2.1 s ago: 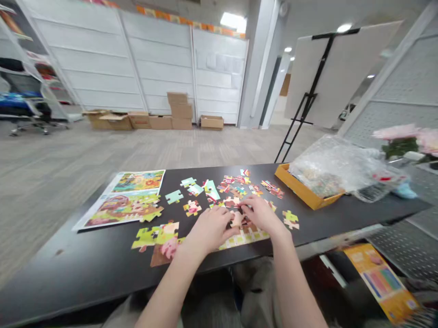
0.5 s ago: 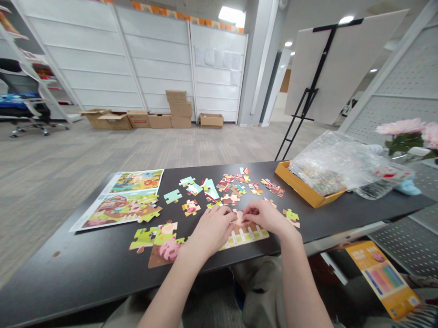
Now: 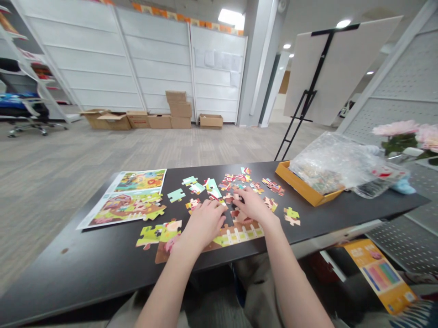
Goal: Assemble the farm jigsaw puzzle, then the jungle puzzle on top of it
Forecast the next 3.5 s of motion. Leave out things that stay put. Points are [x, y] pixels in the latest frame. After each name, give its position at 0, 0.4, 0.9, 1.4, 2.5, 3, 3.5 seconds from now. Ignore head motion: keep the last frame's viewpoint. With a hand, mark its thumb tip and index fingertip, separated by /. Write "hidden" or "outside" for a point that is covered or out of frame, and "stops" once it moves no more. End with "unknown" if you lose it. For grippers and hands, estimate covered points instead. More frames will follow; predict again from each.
pink and brown cow upper-body puzzle piece: [231, 198] [231, 198] [235, 198] [235, 204] [225, 205] [235, 202] [235, 205]
left hand: [223, 216]/[224, 214] [217, 218]/[218, 215] [216, 214]/[215, 213] [231, 217]/[231, 213] [220, 201]/[221, 192] [225, 211]/[231, 207] [228, 216]/[231, 211]
right hand: [235, 200]/[232, 195] [235, 200]/[233, 195] [240, 195]/[239, 196] [239, 198]/[235, 199] [229, 199]/[226, 197] [238, 196]/[236, 195] [242, 205]/[234, 200]

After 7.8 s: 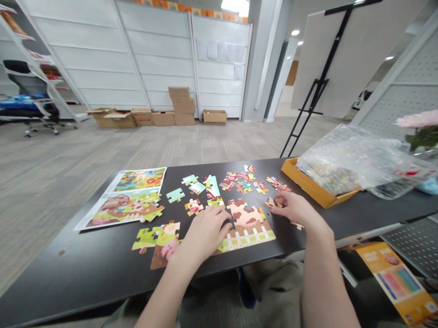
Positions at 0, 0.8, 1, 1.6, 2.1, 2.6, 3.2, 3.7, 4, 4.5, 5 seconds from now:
cow and grass edge puzzle piece: [273, 204] [253, 200] [252, 202] stops
green puzzle piece with a peach corner: [299, 218] [299, 218] [299, 218] [299, 218] [298, 217] [298, 217] [301, 215] [289, 201] [279, 201] [275, 204] [286, 204]
lime green patterned puzzle piece: [216, 203] [216, 203] [216, 203] [216, 203] [216, 203] [216, 203] [216, 203] [216, 203] [216, 203] [215, 209] [152, 200]
left hand: [229, 223]/[230, 223] [243, 233]/[240, 221] [243, 233]/[241, 221] [243, 234]/[242, 219] [232, 230]/[231, 220] [208, 218]/[209, 212] [210, 218]/[210, 213] [212, 217]/[213, 211] [215, 212]/[215, 205] [217, 213]/[215, 205] [153, 204]/[155, 196]
right hand: [273, 209]/[274, 202] [254, 204]/[251, 194] [255, 205]/[249, 200] [250, 205]/[245, 210] [262, 200]/[257, 201] [299, 224]/[298, 209] [299, 220]/[297, 208] [289, 201]/[290, 190] [282, 198]/[276, 194] [278, 200]/[274, 198] [290, 200]/[280, 197]

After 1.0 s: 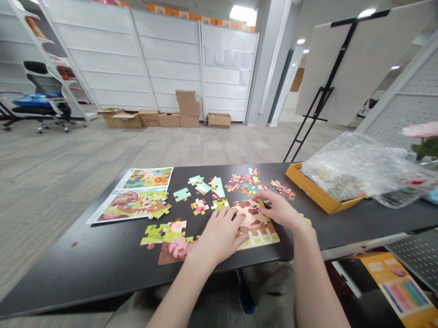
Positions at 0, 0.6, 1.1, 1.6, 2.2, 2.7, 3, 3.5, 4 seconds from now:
green puzzle piece with a peach corner: [306, 220] [306, 220] [304, 220] [302, 221] [305, 219] [294, 204] [284, 204] [280, 207] [290, 208]
lime green patterned puzzle piece: [220, 205] [220, 205] [220, 205] [220, 205] [220, 205] [220, 205] [220, 205] [221, 209] [163, 197]
left hand: [248, 234]/[246, 222] [248, 234]/[247, 221] [237, 230]/[236, 221] [214, 218]/[215, 212] [216, 218]/[216, 213] [218, 217]/[219, 212] [220, 212]/[221, 205] [222, 213]/[220, 206] [162, 202]/[163, 194]
right hand: [260, 207]/[254, 202] [255, 207]/[250, 212] [267, 203]/[262, 203] [304, 228]/[302, 214] [303, 225]/[301, 212] [293, 204]/[295, 194] [287, 201]/[281, 198] [283, 203]/[278, 201] [294, 204]/[285, 201]

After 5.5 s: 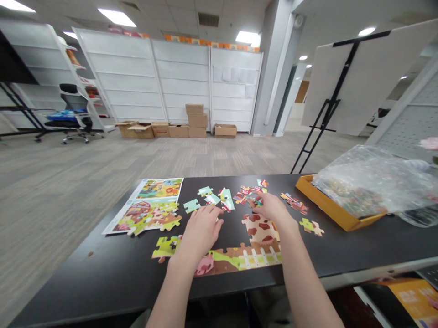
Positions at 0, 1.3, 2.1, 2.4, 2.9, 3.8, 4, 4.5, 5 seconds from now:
green puzzle piece with a peach corner: [311, 227] [311, 227] [311, 227] [311, 227] [311, 227] [306, 222] [298, 216] [240, 235] [241, 238]
teal and brown puzzle piece: [257, 201] [225, 228] [185, 210] [186, 210] [188, 210] [195, 213] [196, 215] [194, 218] [194, 218]
left hand: [220, 219]/[222, 216] [215, 236]/[221, 221] [185, 213]/[180, 208] [185, 213]/[180, 209] [186, 213]/[184, 206] [193, 218]/[189, 211] [193, 219]/[191, 213] [225, 230]/[229, 224] [235, 241]/[239, 233]
right hand: [256, 210]/[257, 201] [238, 236]/[233, 229] [280, 203]/[282, 205] [298, 205]/[296, 203] [315, 212]/[308, 205] [310, 229]/[310, 221] [300, 214]/[302, 213] [244, 227]/[246, 225] [246, 229]/[245, 227]

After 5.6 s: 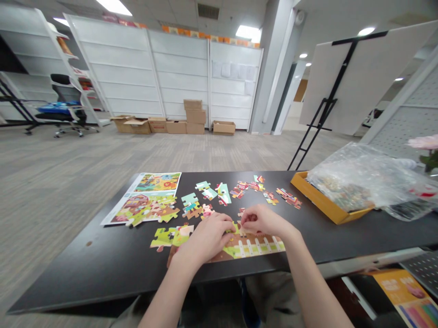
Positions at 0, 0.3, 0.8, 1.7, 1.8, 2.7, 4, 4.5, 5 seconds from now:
teal and brown puzzle piece: [192, 210] [192, 210] [192, 210] [194, 209] [194, 210] [222, 231] [217, 231] stops
left hand: [232, 233]/[236, 237] [220, 221]/[227, 221] [168, 208]/[171, 204] [192, 214]/[194, 206] [192, 214]/[193, 205] [217, 236]/[221, 238] [216, 233]/[219, 229] [206, 217]/[205, 209] [202, 212]/[204, 207]
right hand: [245, 225]/[243, 228] [243, 223]/[242, 226] [252, 209]/[253, 212] [259, 203]/[259, 206] [258, 203]/[258, 206] [250, 208]/[252, 212] [243, 214]/[243, 217] [243, 231]/[243, 226] [244, 231]/[243, 226]

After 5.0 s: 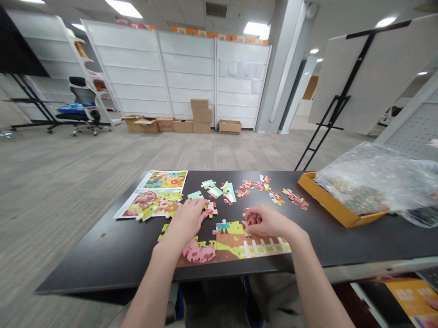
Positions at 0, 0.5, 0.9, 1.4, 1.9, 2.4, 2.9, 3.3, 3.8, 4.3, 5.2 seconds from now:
pink, red and yellow puzzle piece: [210, 209] [197, 203] [168, 204] [162, 204] [163, 206] stops
red, orange and blue puzzle piece: [276, 198] [276, 198] [276, 198] [276, 198] [276, 197] [252, 202] [223, 218] [222, 220] [222, 216] stops
left hand: [207, 210]/[209, 205] [193, 205]/[193, 200] [166, 205]/[165, 200] [158, 206]/[154, 203] [160, 209]/[158, 205] [204, 213]/[209, 204] [215, 223]/[224, 217] [221, 228]/[222, 217] [240, 258]/[231, 222] stops
right hand: [248, 231]/[247, 226] [247, 229]/[246, 224] [302, 198]/[300, 199] [289, 202]/[288, 201] [274, 200]/[279, 201] [251, 205]/[251, 201] [229, 218]/[225, 216] [229, 221]/[222, 222] [226, 219]/[223, 222] [226, 217]/[222, 218] [232, 217]/[227, 221]

